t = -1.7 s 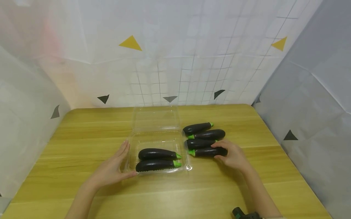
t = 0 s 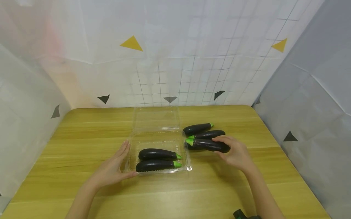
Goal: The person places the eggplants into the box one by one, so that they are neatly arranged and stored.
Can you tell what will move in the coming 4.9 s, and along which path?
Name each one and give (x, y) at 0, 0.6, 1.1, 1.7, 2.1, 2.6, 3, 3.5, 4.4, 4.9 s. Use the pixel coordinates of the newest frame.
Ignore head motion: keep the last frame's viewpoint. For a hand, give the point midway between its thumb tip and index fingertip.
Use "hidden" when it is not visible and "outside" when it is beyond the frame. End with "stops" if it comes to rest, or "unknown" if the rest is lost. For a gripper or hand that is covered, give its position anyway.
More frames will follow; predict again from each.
dark purple eggplant with green stem: (209, 145) (203, 143) (190, 141) (181, 142) (178, 143) (176, 142) (172, 142) (167, 142) (159, 144) (158, 145)
right hand: (218, 147) (211, 145) (198, 143) (189, 144) (187, 144) (185, 144) (180, 143) (176, 143) (168, 145) (167, 146)

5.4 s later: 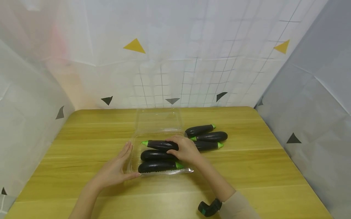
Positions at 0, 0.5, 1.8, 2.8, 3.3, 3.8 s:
right hand: (169, 147) (169, 146) (181, 149) (191, 148) (196, 148) (200, 148)

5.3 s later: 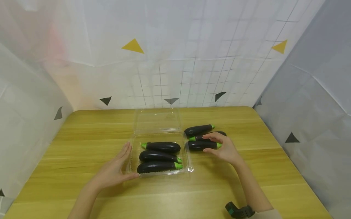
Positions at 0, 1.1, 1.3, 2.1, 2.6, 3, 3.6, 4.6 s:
dark purple eggplant with green stem: (203, 145) (203, 145) (203, 145) (205, 150) (207, 146) (206, 143) (200, 141) (195, 140)
right hand: (207, 144) (205, 146) (204, 146) (206, 151) (211, 147) (209, 144) (203, 142) (198, 142)

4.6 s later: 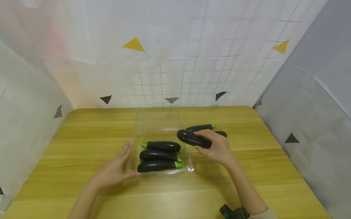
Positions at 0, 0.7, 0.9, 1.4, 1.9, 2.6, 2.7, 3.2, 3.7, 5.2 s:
dark purple eggplant with green stem: (196, 139) (190, 138) (188, 138) (178, 139) (168, 143) (161, 145) stops
right hand: (198, 141) (193, 140) (191, 139) (180, 141) (171, 143) (163, 146) (163, 146) (160, 147) (161, 144) (181, 144)

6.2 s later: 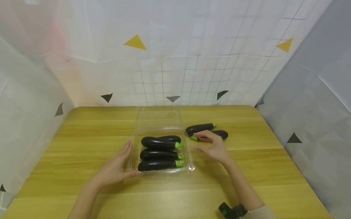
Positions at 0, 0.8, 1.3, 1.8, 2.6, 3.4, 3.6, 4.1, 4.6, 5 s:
dark purple eggplant with green stem: (211, 136) (211, 136) (211, 136) (211, 136) (210, 136) (210, 139) (210, 140) (211, 139) (202, 136) (192, 139)
right hand: (198, 142) (206, 140) (208, 140) (207, 137) (214, 134) (217, 139) (218, 142) (218, 141) (208, 139) (200, 141)

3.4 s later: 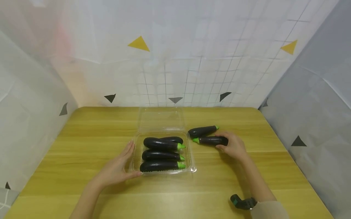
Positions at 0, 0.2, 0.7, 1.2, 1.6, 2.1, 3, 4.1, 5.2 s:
dark purple eggplant with green stem: (212, 141) (213, 142) (213, 141) (204, 138) (194, 140) (188, 141) (176, 143) (164, 156) (165, 157)
right hand: (220, 141) (220, 144) (220, 143) (210, 141) (202, 142) (196, 144) (185, 146) (172, 157) (198, 143)

